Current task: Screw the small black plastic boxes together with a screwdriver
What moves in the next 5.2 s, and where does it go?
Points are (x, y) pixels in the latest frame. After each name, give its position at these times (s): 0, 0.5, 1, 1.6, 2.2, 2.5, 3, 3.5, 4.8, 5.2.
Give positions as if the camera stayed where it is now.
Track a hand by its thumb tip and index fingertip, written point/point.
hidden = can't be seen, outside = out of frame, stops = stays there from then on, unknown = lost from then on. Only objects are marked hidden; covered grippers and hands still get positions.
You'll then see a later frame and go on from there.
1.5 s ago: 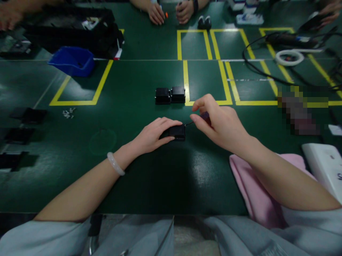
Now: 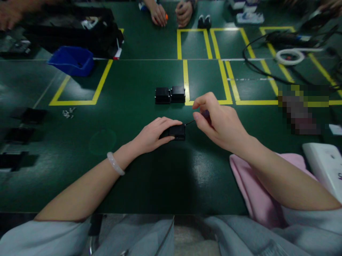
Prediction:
right hand: (196, 115)/(193, 108) (194, 116)/(194, 113) (197, 115)/(194, 110) (196, 116)/(193, 110) (192, 116)/(194, 114) (195, 115)/(193, 109) (194, 115)/(193, 112) (194, 114)/(196, 114) (194, 113)/(198, 113) (198, 113)/(197, 109)

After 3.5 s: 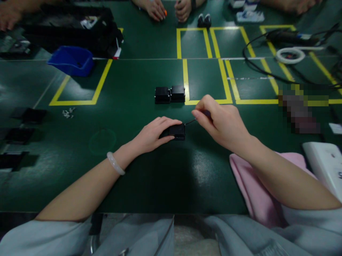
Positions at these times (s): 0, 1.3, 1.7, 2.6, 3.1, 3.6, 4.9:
right hand: (194, 114)/(196, 114) (194, 113)/(198, 113) (198, 112)/(197, 108) (192, 116)/(195, 116) (199, 113)/(194, 107) (198, 113)/(193, 107) (195, 114)/(195, 113)

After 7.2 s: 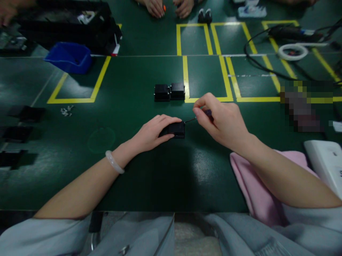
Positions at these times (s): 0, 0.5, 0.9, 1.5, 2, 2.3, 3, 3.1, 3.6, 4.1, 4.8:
right hand: (195, 110)/(195, 110) (201, 110)/(193, 102) (199, 110)/(194, 103) (194, 112)/(194, 111) (198, 110)/(195, 107) (198, 110)/(195, 107) (194, 111)/(194, 108) (196, 111)/(193, 108) (194, 113)/(191, 108) (192, 112)/(195, 114) (196, 111)/(195, 108)

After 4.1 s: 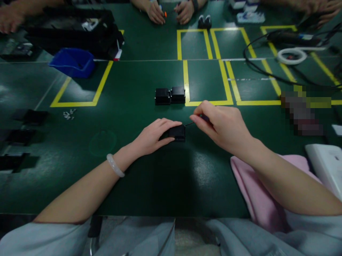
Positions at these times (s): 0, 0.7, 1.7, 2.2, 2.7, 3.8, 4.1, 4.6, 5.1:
right hand: (193, 116)/(196, 117) (197, 115)/(196, 112) (197, 117)/(194, 115) (195, 116)/(195, 114) (196, 114)/(197, 113) (195, 115)/(196, 114) (196, 115)/(195, 111) stops

